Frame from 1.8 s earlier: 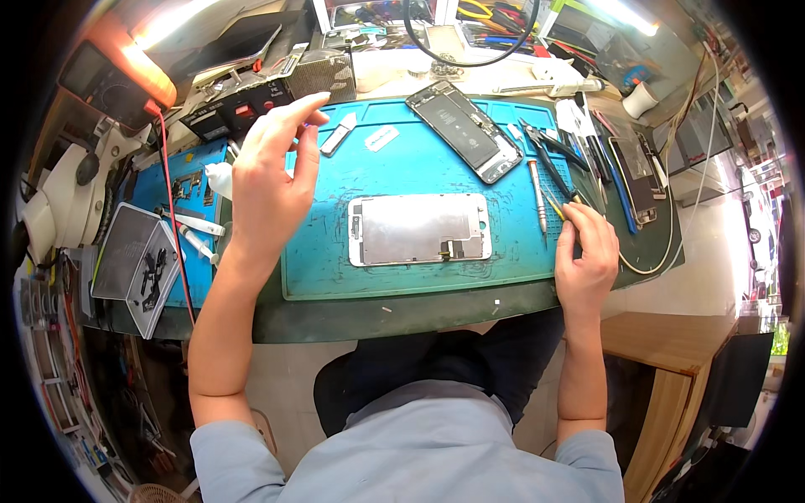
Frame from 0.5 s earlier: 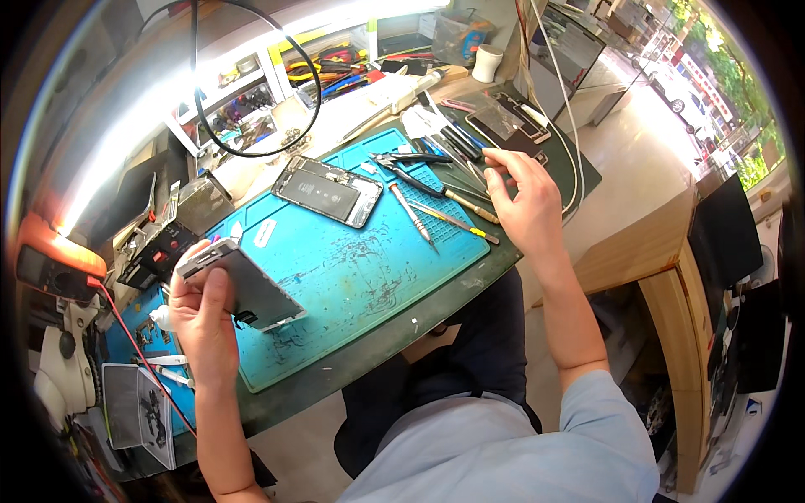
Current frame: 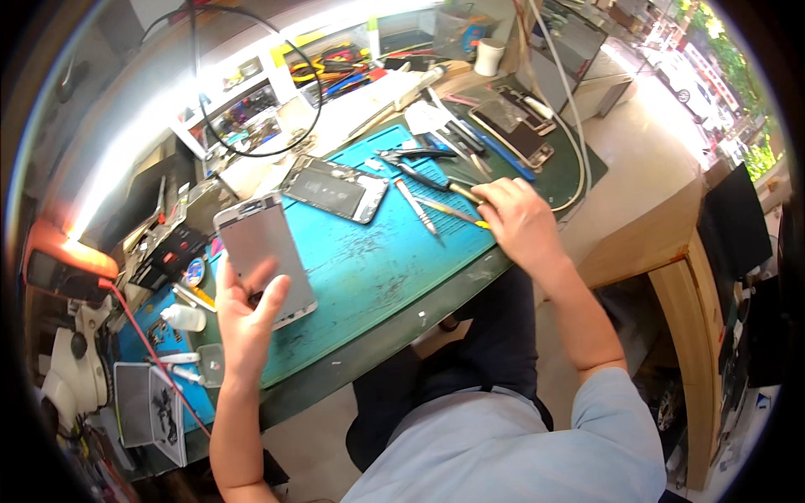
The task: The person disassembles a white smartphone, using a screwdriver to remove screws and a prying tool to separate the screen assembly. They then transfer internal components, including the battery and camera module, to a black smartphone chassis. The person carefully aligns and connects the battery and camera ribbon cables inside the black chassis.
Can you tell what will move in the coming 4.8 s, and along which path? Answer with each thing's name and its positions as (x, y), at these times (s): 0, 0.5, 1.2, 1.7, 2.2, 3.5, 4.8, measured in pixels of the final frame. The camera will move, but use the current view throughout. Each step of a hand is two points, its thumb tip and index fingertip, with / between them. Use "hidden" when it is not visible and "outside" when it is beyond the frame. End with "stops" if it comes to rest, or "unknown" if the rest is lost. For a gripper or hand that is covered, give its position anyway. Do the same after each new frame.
white phone screen assembly: (264, 260) (257, 263) (226, 253) (224, 252) (217, 250) (228, 251) (225, 247)
gold-handled precision screwdriver: (465, 194) (351, 194) (303, 237) (301, 245) (300, 248) (317, 267) (322, 272)
left hand: (280, 278)/(246, 238) (253, 268)/(263, 246) (228, 273)/(235, 249) (222, 272)/(232, 247) (223, 269)/(224, 245) (245, 268)/(232, 245) (246, 267)/(224, 241)
right hand: (484, 208)/(480, 192) (356, 190)/(352, 156) (310, 240)/(300, 231) (309, 245)/(302, 239) (307, 245)/(300, 238) (310, 271)/(301, 270) (309, 277)/(312, 280)

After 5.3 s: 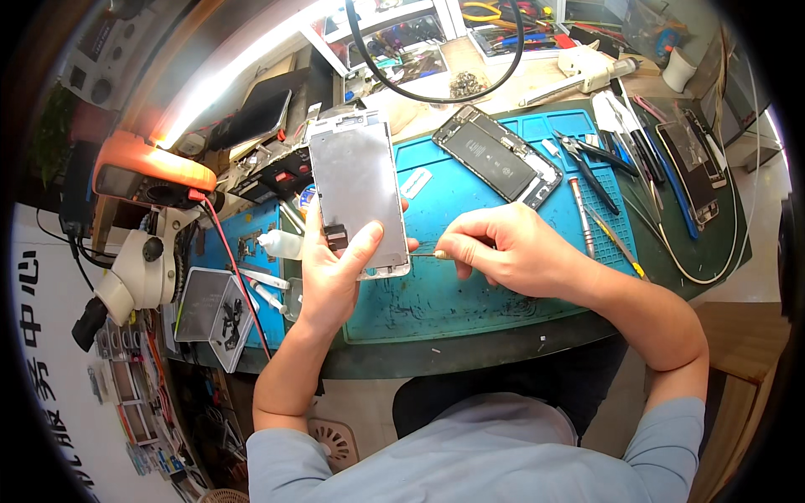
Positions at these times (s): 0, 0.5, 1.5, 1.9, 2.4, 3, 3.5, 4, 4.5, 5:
white phone screen assembly: (358, 195) (339, 189) (363, 212) (370, 219) stops
gold-handled precision screwdriver: (460, 255) (474, 236) (457, 218) (456, 240) (459, 239) (466, 243) stops
left hand: (378, 223)/(357, 182) (357, 213)/(343, 178) (368, 227)/(374, 189) (369, 232)/(380, 197) (370, 232)/(379, 197) (388, 231)/(374, 196) (392, 235)/(375, 198) stops
right hand: (446, 260)/(448, 257) (473, 245)/(466, 232) (475, 229)/(445, 211) (461, 243)/(446, 232) (462, 242)/(445, 232) (454, 251)/(449, 240) (447, 250)/(458, 247) (449, 249)/(456, 251) (446, 249)/(454, 250) (449, 256)/(453, 250)

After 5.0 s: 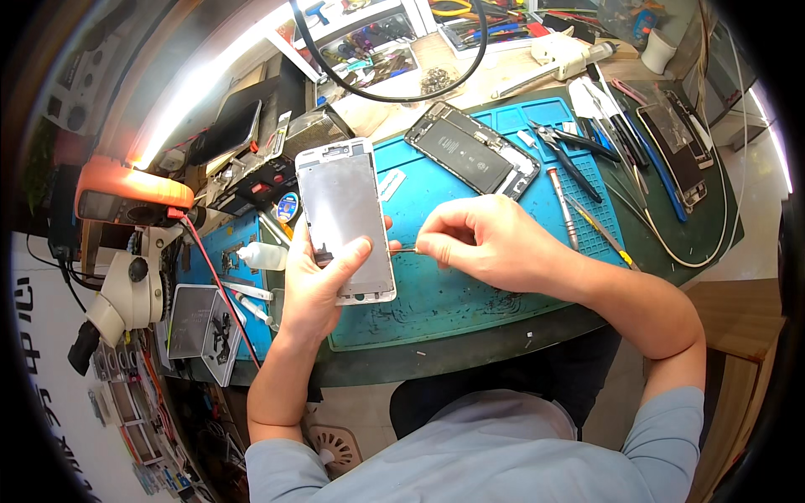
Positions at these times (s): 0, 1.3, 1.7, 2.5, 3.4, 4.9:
white phone screen assembly: (346, 221) (347, 246) (351, 265) stops
left hand: (367, 242)/(350, 201) (339, 227)/(349, 203) (342, 232)/(363, 217) (353, 235)/(369, 221) (362, 238)/(371, 219) (368, 240)/(370, 221)
right hand: (426, 258)/(430, 252) (475, 228)/(440, 209) (432, 242)/(417, 231) (435, 241)/(426, 234) (431, 249)/(434, 245) (424, 249)/(431, 252)

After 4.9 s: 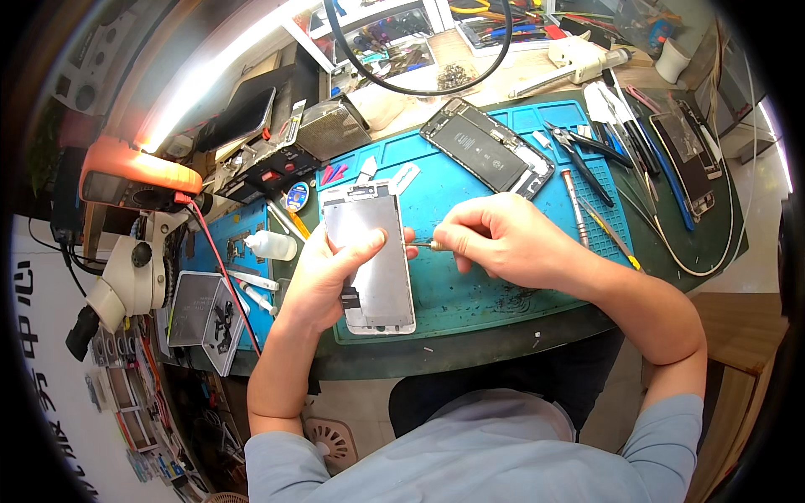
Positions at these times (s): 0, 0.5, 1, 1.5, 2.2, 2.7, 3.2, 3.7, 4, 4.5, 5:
white phone screen assembly: (369, 258) (366, 253) (357, 246) (360, 247) (413, 307) (363, 214) (332, 192) (348, 197) (352, 201) (365, 238) (357, 266)
gold-handled precision screwdriver: (458, 245) (457, 237) hidden hidden (460, 231) (461, 223) (440, 235) (439, 244) (449, 217) (460, 199) (446, 227)
left hand: (383, 231)/(384, 213) (377, 224)/(381, 205) (359, 212)/(368, 196) (364, 216)/(372, 198) (413, 294)/(431, 259) (391, 241)/(389, 184) (330, 212)/(350, 186) (356, 227)/(359, 193) (373, 238)/(377, 192) (355, 230)/(381, 196) (349, 237)/(374, 205)
right hand: (438, 243)/(443, 247) (442, 244)/(444, 239) (481, 228)/(463, 214) (500, 238)/(463, 212) (437, 257)/(434, 244) (424, 259)/(418, 217) (451, 241)/(427, 218) (451, 245)/(435, 235) (454, 226)/(442, 214) (460, 208)/(447, 191) (454, 232)/(436, 220)

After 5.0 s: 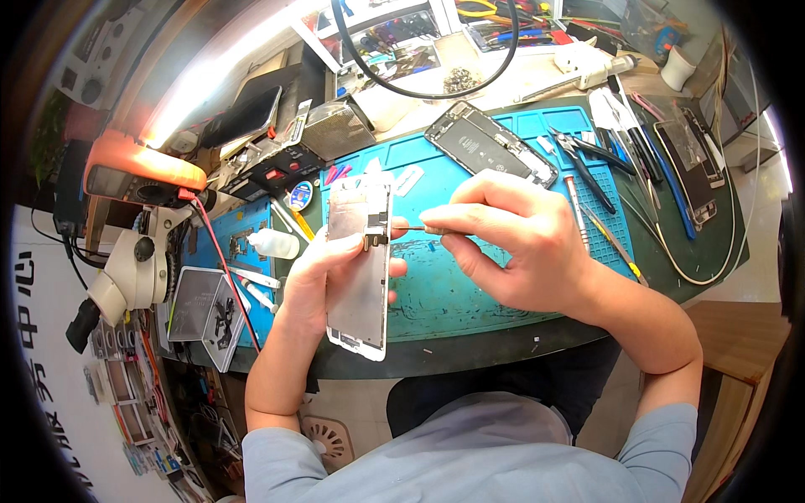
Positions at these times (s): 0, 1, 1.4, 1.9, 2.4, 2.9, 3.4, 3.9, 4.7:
white phone screen assembly: (358, 267) (367, 261) (371, 262) (426, 229) (445, 222) (393, 242) (387, 244) (381, 282) (368, 292)
gold-handled precision screwdriver: (448, 230) (458, 234) (457, 235) (502, 164) (490, 187) (476, 212) (476, 215) (498, 222) hidden
left hand: (352, 238)/(377, 206) (376, 238)/(391, 209) (374, 238)/(394, 208) (401, 227)/(420, 203) (410, 215)/(425, 192) (383, 226)/(408, 202) (384, 225)/(401, 202) (375, 264)/(353, 229) (422, 462)/(427, 470)
right hand: (456, 236)/(438, 223) (456, 237)/(452, 227) (454, 234)/(457, 228) (511, 162)/(504, 160) (510, 156)/(504, 166) (467, 200)/(467, 207) (460, 224)/(465, 211) (505, 233)/(468, 216) (517, 235)/(468, 215)

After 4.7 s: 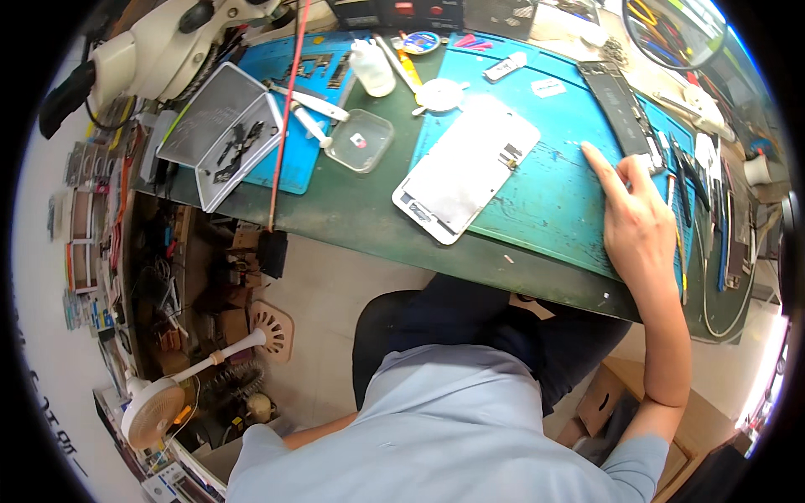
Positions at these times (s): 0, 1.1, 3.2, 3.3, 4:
left hand: (363, 390)/(364, 400) (349, 394)/(352, 404) (326, 407)/(330, 416) (326, 407)/(330, 416) (348, 376)/(341, 375)
right hand: (619, 194)/(592, 150) (622, 193)/(594, 146) (620, 186)/(596, 142) (620, 187)/(596, 142) (613, 181)/(612, 161)

